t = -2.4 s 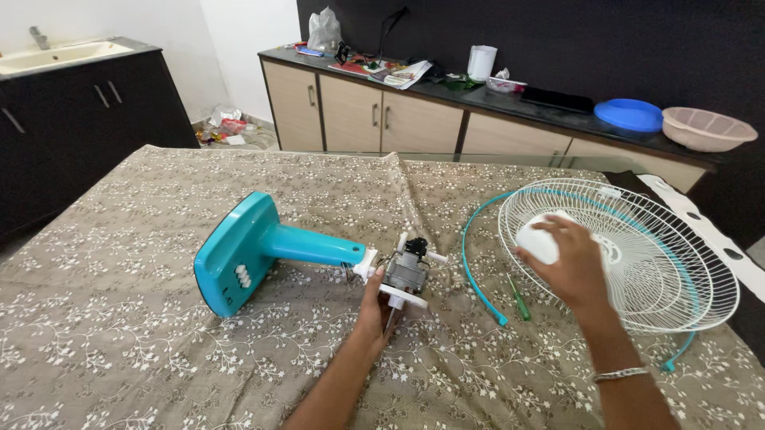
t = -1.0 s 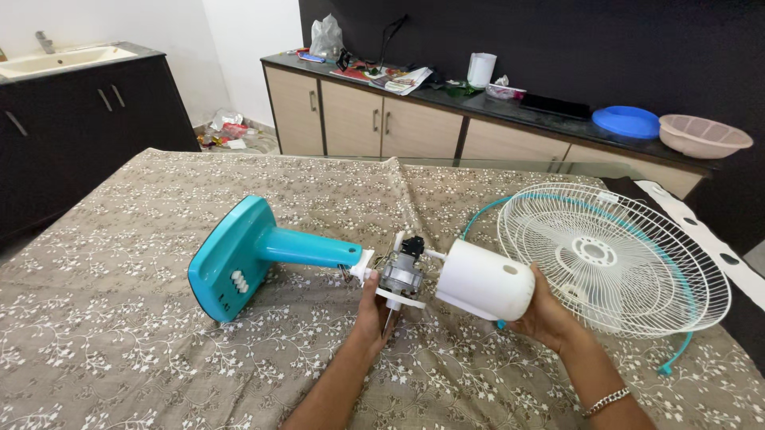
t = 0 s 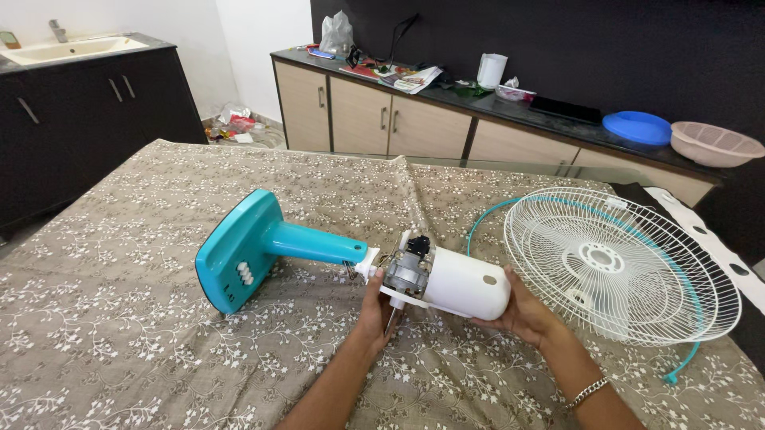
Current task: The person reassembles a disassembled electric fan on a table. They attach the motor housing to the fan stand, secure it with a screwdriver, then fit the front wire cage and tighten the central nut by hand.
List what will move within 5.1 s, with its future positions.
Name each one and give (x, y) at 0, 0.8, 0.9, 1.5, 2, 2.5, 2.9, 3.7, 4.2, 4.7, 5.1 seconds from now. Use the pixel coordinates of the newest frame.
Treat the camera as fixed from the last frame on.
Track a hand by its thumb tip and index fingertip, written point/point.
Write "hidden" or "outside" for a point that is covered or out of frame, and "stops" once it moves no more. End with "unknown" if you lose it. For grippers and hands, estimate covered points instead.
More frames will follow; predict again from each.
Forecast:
white motor housing: (466, 285) (466, 273) (459, 267) (457, 264) (456, 258) (430, 248) (422, 251) (422, 254) (425, 255) (420, 259) (424, 264)
left hand: (379, 271)/(407, 274) (373, 270)/(403, 277) (373, 272)/(400, 275) (373, 273)/(399, 273) (374, 274)/(403, 280) (380, 275)/(404, 280) (381, 272)/(397, 273) (383, 274)/(388, 274) (388, 278)/(383, 265) (379, 270)/(391, 270) (386, 275)/(390, 273)
right hand: (501, 269)/(497, 268) (483, 288)/(495, 246) (482, 287)/(489, 253) (491, 261)/(477, 258) (483, 251)/(482, 242) (459, 229)/(460, 217) (448, 227)/(447, 216) (447, 233)/(454, 223) (447, 229)/(452, 221) (446, 232)/(452, 225) (448, 237)/(439, 222)

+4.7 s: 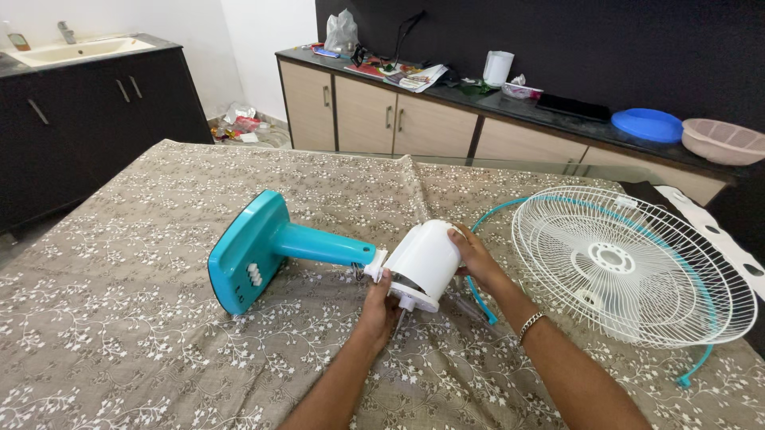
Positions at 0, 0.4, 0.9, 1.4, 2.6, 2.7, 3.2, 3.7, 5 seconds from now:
teal fan stand with motor: (308, 244) (314, 245) (310, 246) (308, 245) (314, 239) (316, 238) (318, 239) (317, 239) (326, 229)
white motor housing: (426, 259) (429, 264) (428, 267) (430, 264) (427, 272) (428, 272) (432, 269) (432, 274) (428, 276)
right hand: (452, 232)/(457, 225) (454, 237)/(445, 222) (451, 244)/(440, 226) (450, 240)/(442, 221) (440, 244)/(427, 232) (440, 243)/(427, 232) (443, 237)/(430, 225) (448, 241)/(432, 233) (455, 236)/(436, 237)

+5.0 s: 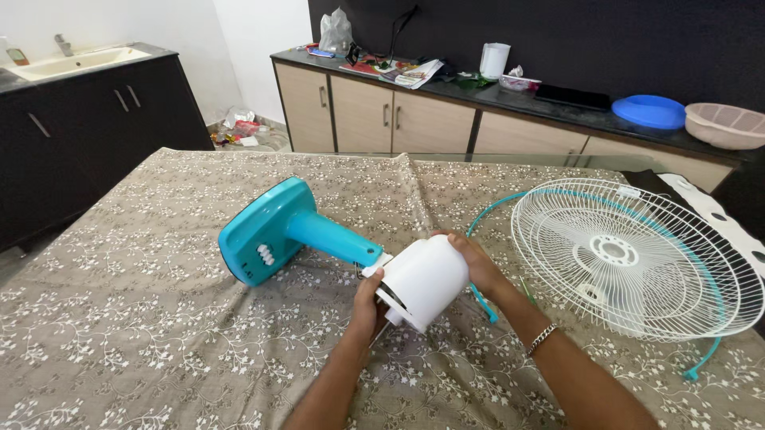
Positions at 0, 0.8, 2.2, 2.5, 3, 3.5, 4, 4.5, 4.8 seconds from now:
teal fan stand with motor: (320, 234) (311, 235) (320, 238) (321, 237) (318, 242) (317, 256) (325, 261) (319, 258) (318, 259)
white motor housing: (426, 278) (419, 272) (418, 286) (416, 289) (416, 295) (431, 280) (437, 293) stops
left hand: (378, 268)/(393, 268) (365, 262)/(384, 261) (370, 269)/(388, 272) (379, 272)/(390, 276) (381, 269)/(396, 274) (387, 271)/(396, 273) (399, 288)/(383, 302) (418, 252)/(409, 248) (420, 249)/(413, 248)
right hand: (451, 236)/(433, 237) (445, 241)/(429, 222) (448, 253)/(427, 238) (445, 256)/(425, 243) (425, 351)/(405, 281) (447, 319)/(450, 250) (451, 303)/(459, 247) (438, 314)/(465, 249) (431, 314)/(466, 252)

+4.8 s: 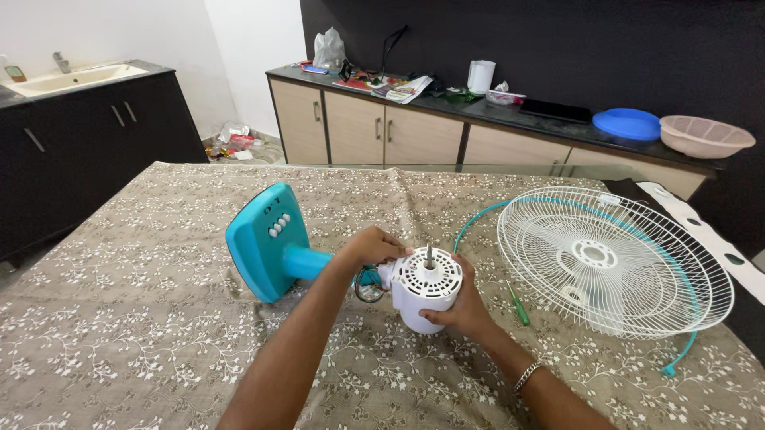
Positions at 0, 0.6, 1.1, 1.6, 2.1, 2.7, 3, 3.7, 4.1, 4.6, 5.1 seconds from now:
teal fan stand with motor: (311, 264) (309, 263) (289, 281) (292, 266) (281, 264) (278, 265) (289, 288) (285, 291) (284, 299) stops
white motor housing: (427, 296) (424, 296) (419, 285) (418, 267) (419, 256) (422, 242) (416, 273) (404, 273) (406, 273) (408, 274) (411, 279)
left hand: (411, 253)/(403, 253) (406, 254)/(406, 254) (359, 326)/(379, 263) (358, 275)/(352, 242) (350, 270)/(347, 239) (347, 269)/(343, 238) (345, 299)/(347, 267) (333, 315)/(341, 274) (384, 300)/(386, 238) (386, 301)/(386, 239) (376, 267)/(385, 256)
right hand: (421, 315)/(455, 255) (415, 308)/(450, 269) (418, 302)/(448, 250) (419, 288)/(459, 238) (428, 269)/(457, 234) (431, 247)/(455, 215) (425, 282)/(444, 244) (401, 295)/(423, 251) (398, 307)/(438, 246) (399, 304)/(438, 250) (401, 311)/(438, 258)

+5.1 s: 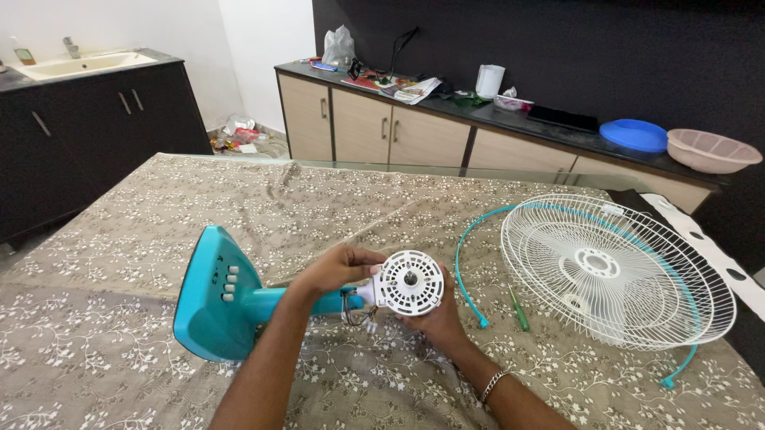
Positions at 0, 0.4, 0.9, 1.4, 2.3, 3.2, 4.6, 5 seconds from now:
green screwdriver: (519, 311) (519, 311) (519, 311) (519, 311) (519, 311) (519, 311) (506, 290) (496, 262)
left hand: (375, 273)/(385, 262) (380, 268)/(388, 255) (394, 294)/(396, 276) (393, 298)/(398, 278) (399, 321)/(395, 281) (399, 319)/(396, 278) (409, 330)/(401, 251) (408, 326)/(404, 255)
right hand: (398, 318)/(439, 266) (400, 316)/(439, 264) (400, 316)/(442, 263) (400, 317)/(440, 265) (451, 294)/(468, 284) (467, 296)/(471, 287) (507, 297)/(508, 287) (503, 264)/(498, 261)

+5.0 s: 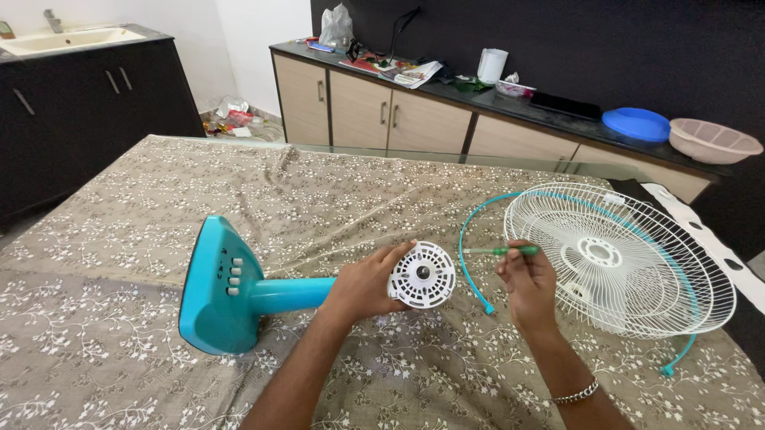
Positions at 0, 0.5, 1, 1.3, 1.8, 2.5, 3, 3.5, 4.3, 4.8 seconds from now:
green screwdriver: (507, 251) (477, 258) (461, 269) (450, 295) (454, 273) (461, 244) (446, 269) (419, 271) stops
left hand: (415, 313)/(411, 241) (414, 311)/(413, 240) (426, 309)/(406, 231) (420, 313)/(407, 231) (424, 316)/(419, 261) (417, 307)/(416, 251) (416, 299)/(405, 231) (420, 294)/(401, 231) stops
right hand: (512, 253)/(506, 249) (461, 263)/(462, 265) (445, 294)/(451, 254) (468, 266)/(433, 274) (451, 244)/(409, 250) (455, 238)/(445, 240) (424, 280)/(433, 250) (417, 279)/(414, 263) (412, 270)/(407, 260) (407, 269)/(402, 257)

